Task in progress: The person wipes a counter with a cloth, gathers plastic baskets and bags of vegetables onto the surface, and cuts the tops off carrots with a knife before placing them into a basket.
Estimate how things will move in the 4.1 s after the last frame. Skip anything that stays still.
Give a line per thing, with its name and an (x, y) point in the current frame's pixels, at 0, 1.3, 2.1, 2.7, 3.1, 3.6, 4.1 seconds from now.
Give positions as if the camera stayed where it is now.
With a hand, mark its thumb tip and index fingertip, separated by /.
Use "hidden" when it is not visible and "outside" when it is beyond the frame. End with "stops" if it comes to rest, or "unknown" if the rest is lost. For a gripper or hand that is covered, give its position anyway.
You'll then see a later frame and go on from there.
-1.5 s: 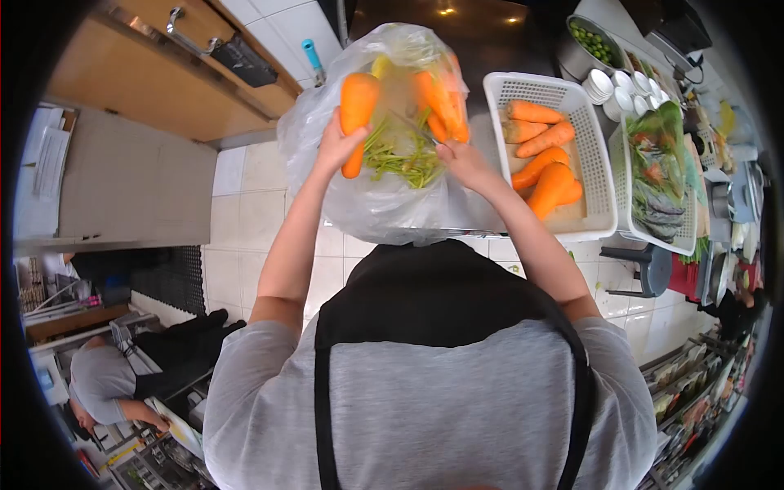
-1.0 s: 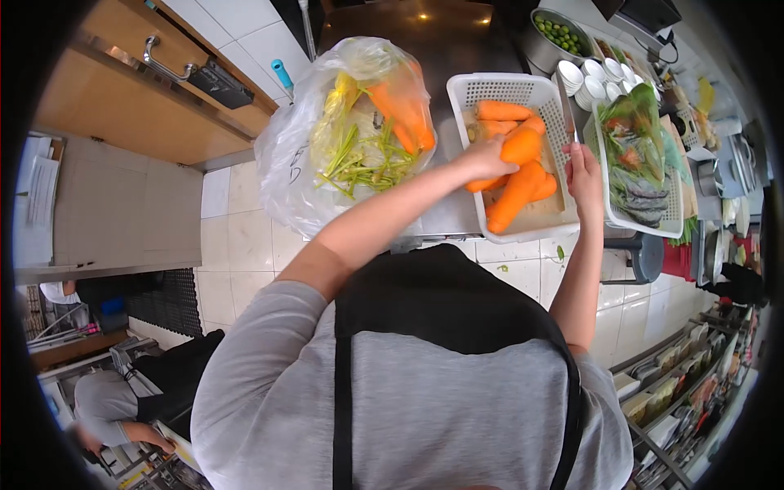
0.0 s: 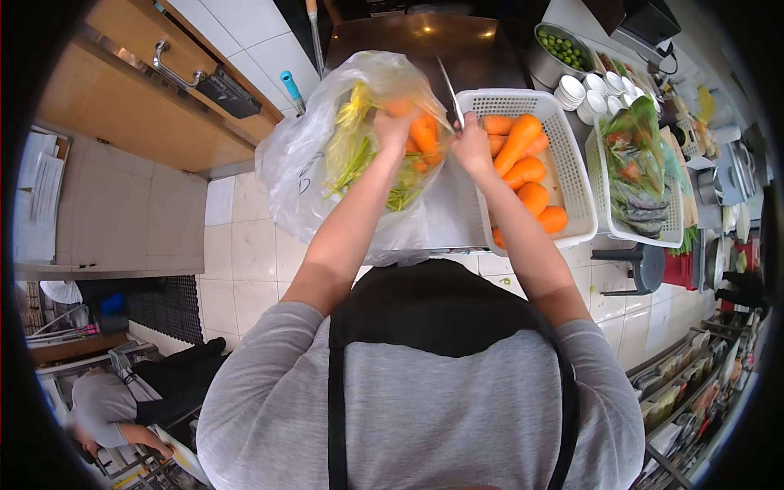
kitchen knife: (452, 96) (390, 159) (530, 156) (426, 153) (424, 155) (398, 184) (385, 179)
orange carrot: (399, 110) (363, 158) (519, 176) stops
orange carrot: hidden hidden (382, 124) (377, 118) (370, 131) (338, 172) (348, 165)
left hand: (418, 107)/(397, 104) (366, 175)/(352, 147) (447, 153)/(444, 147) (373, 106)/(376, 109) (350, 88)/(358, 89) (347, 187)/(335, 171) (362, 179)/(349, 164)
right hand: (455, 133)/(462, 125) (391, 164)/(403, 170) (534, 187)/(531, 188) (433, 163)/(435, 156) (440, 170)/(438, 160) (408, 195)/(406, 185) (392, 187)/(394, 182)

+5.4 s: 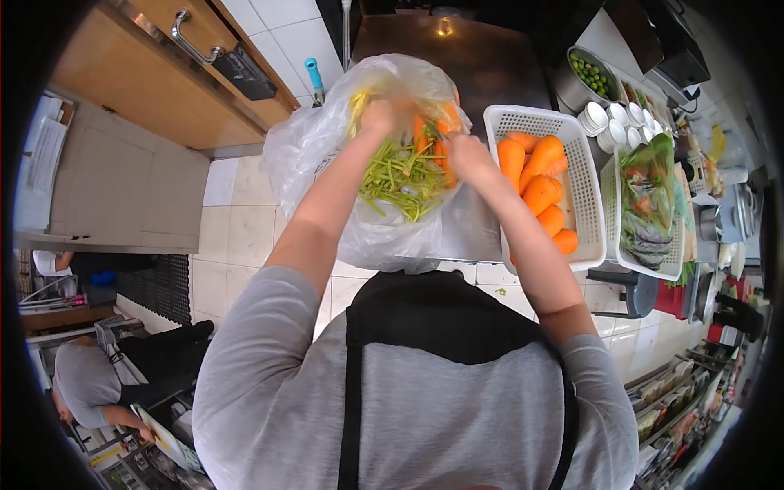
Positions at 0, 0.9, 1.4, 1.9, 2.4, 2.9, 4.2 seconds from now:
kitchen knife: (441, 135) (483, 128) (489, 135) (429, 187) (546, 191) (576, 185) (476, 139)
clear plastic bag with green stems: (371, 162) (381, 160) (382, 160) (377, 156) (377, 156) (377, 156) (389, 172)
orange carrot: hidden (441, 113) (419, 148) (384, 180) (470, 190) (586, 232) (586, 232)
orange carrot: hidden hidden hidden (434, 128) hidden hidden (408, 147)
left hand: (392, 117)/(386, 108) (442, 140)/(443, 113) (398, 173)/(391, 141) (375, 198)/(365, 168) (465, 203)/(459, 179) (466, 134)/(464, 128) (401, 173)/(395, 140)
right hand: (450, 139)/(452, 142) (492, 143)/(491, 142) (497, 153)/(497, 146) (443, 206)/(437, 195) (560, 212)/(555, 203) (583, 211)/(580, 201) (484, 149)/(480, 143)

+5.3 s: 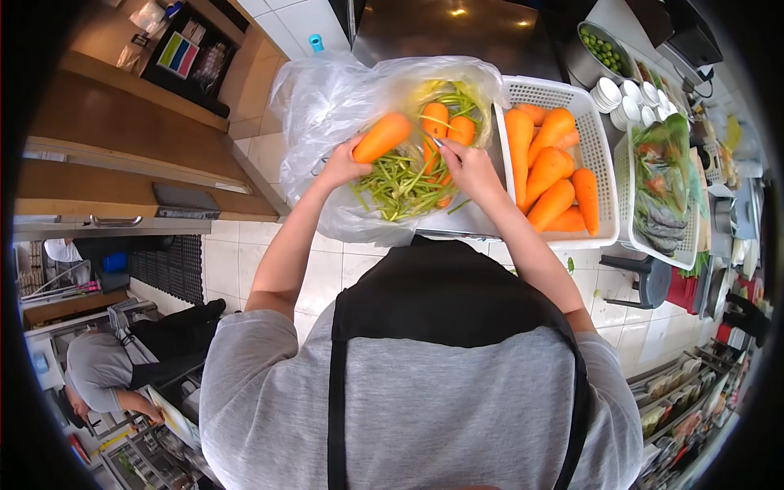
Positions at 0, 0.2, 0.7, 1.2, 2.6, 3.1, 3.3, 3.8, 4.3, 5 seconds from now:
kitchen knife: (435, 140) (436, 145) (583, 138) (541, 163) (470, 181) (455, 135) (444, 141) (578, 148) (555, 139) (468, 153)
orange carrot: (382, 137) (391, 136) (481, 146) (586, 169) stops
orange carrot: (434, 127) (434, 127) (434, 127) (435, 125) (407, 130) (407, 125) (416, 119) (465, 119) (558, 135) (558, 135)
orange carrot: (459, 136) (459, 136) (459, 136) (459, 136) (459, 136) (459, 136) (459, 136) (459, 136) (459, 136) (456, 156)
left hand: (367, 166)/(371, 134) (376, 162)/(379, 128) (476, 178)/(478, 153) (440, 139)/(426, 128) (415, 143)/(408, 129) (399, 153)/(393, 125) (407, 146)/(402, 117) (473, 145)/(479, 119) (459, 154)/(456, 150) (461, 161)/(443, 149)
right hand: (445, 152)/(443, 142) (444, 151)/(443, 147) (590, 158)/(584, 149) (550, 174)/(546, 163) (479, 190)/(477, 184) (470, 151)/(466, 147) (453, 147)/(454, 144) (590, 176)/(583, 167) (544, 172)/(548, 164) (447, 183)/(464, 181)

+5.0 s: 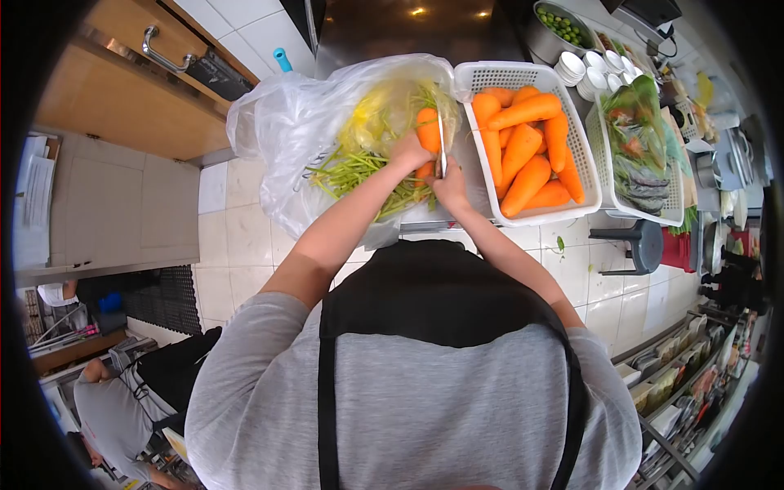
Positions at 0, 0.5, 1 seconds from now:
orange carrot: (428, 137) (422, 130) (380, 126)
left hand: (436, 151)/(417, 142) (430, 119)/(427, 122) (390, 138)/(384, 131)
right hand: (425, 173)/(441, 169) (446, 166)/(452, 162) (422, 148)/(426, 149)

